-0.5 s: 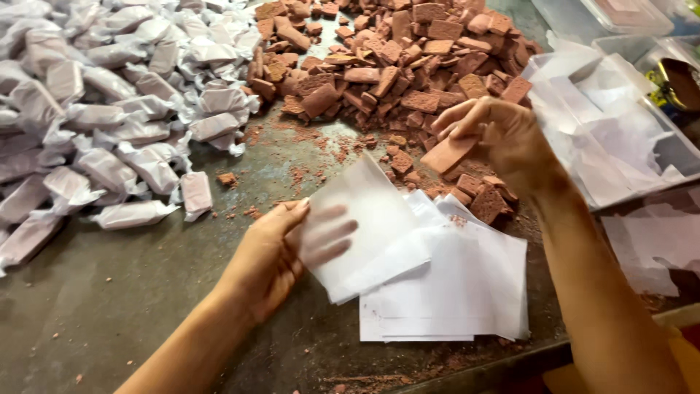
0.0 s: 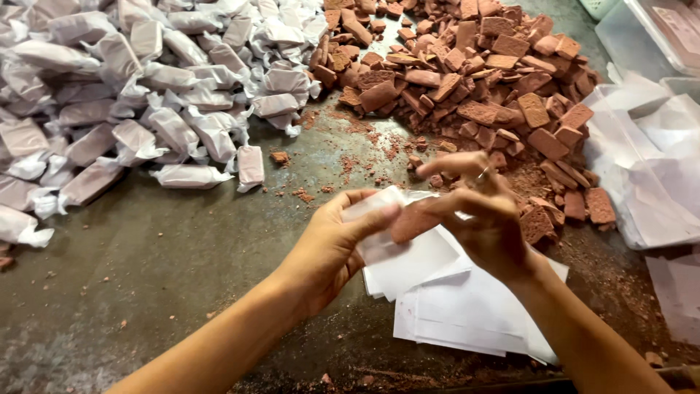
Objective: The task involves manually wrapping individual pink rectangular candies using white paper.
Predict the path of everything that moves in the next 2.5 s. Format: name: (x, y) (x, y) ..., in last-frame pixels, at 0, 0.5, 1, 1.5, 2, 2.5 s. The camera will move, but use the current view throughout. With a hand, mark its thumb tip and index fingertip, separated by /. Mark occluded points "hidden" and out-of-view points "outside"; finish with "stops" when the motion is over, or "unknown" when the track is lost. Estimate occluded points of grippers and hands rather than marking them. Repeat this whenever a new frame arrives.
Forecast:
pink rectangular candy: (413, 222) (408, 228) (404, 215) (413, 213) (405, 206) (412, 224)
translucent white wrapping paper sheet: (402, 241) (410, 219) (406, 216) (413, 212) (412, 208) (411, 216)
left hand: (389, 205)/(380, 200) (396, 227)/(380, 189) (396, 226)/(384, 183) (383, 209)/(377, 172) (410, 225)/(397, 224) (402, 222)/(379, 233)
right hand: (427, 204)/(433, 204) (446, 218)/(418, 173) (433, 208)/(430, 224) (436, 221)/(430, 221) (442, 222)/(435, 222) (419, 241)/(411, 175)

